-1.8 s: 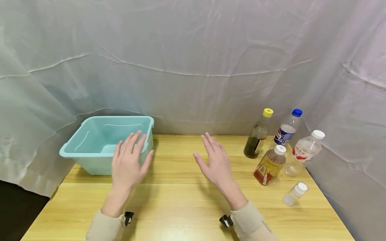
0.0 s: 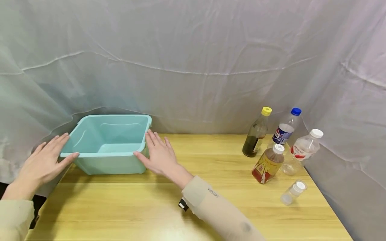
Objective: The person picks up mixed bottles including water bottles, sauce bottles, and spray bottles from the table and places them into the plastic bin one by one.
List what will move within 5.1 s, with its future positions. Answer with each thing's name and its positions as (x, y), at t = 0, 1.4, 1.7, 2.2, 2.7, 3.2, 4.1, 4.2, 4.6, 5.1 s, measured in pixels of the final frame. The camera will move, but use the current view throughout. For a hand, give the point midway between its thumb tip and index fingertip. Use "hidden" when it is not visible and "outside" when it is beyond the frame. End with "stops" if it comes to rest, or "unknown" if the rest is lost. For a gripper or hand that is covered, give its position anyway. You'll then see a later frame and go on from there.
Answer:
light blue plastic bin: (109, 145) (113, 145) (118, 145) (128, 146) (144, 147) (158, 147) (181, 151) (184, 151) (192, 152) (197, 154)
left hand: (74, 145) (80, 144) (84, 144) (96, 145) (113, 145) (129, 146) (153, 150) (155, 150) (163, 152) (169, 154)
right hand: (142, 142) (144, 141) (149, 142) (161, 143) (177, 143) (192, 145) (217, 150) (220, 150) (229, 152) (236, 153)

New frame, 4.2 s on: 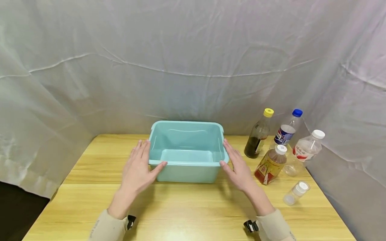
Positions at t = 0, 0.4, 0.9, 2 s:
light blue plastic bin: (188, 152) (196, 153) (201, 154) hidden
left hand: (159, 151) (167, 153) (173, 155) unknown
right hand: (223, 151) (232, 153) (239, 154) (258, 149)

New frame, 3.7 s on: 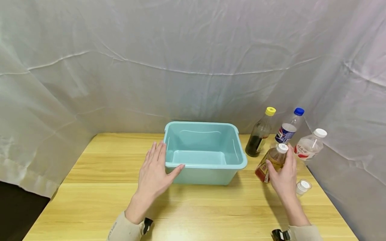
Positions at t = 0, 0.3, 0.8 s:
amber sauce bottle with white cap and yellow label: (271, 164) (271, 162) (272, 153)
right hand: (280, 153) (279, 152) (282, 143)

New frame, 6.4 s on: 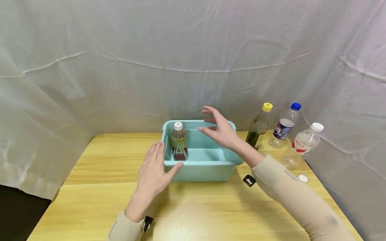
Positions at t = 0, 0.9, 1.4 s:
right hand: (202, 118) (247, 121) (272, 124)

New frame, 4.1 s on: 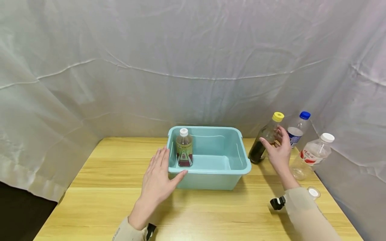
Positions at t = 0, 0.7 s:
dark sauce bottle with yellow cap: (265, 139) (275, 130)
right hand: (271, 131) (281, 125)

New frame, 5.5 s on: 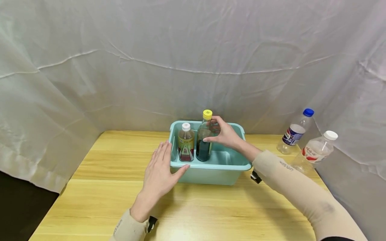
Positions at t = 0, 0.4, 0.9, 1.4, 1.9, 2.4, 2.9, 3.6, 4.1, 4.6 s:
small clear shaker with white cap: hidden hidden (315, 200) (315, 200) (315, 200) (315, 200) (315, 200) (315, 200) (312, 200) (308, 196)
right hand: (207, 129) (209, 127) (221, 124) (237, 129) (257, 137) (286, 146) (310, 162) (313, 183) (308, 190) (307, 187)

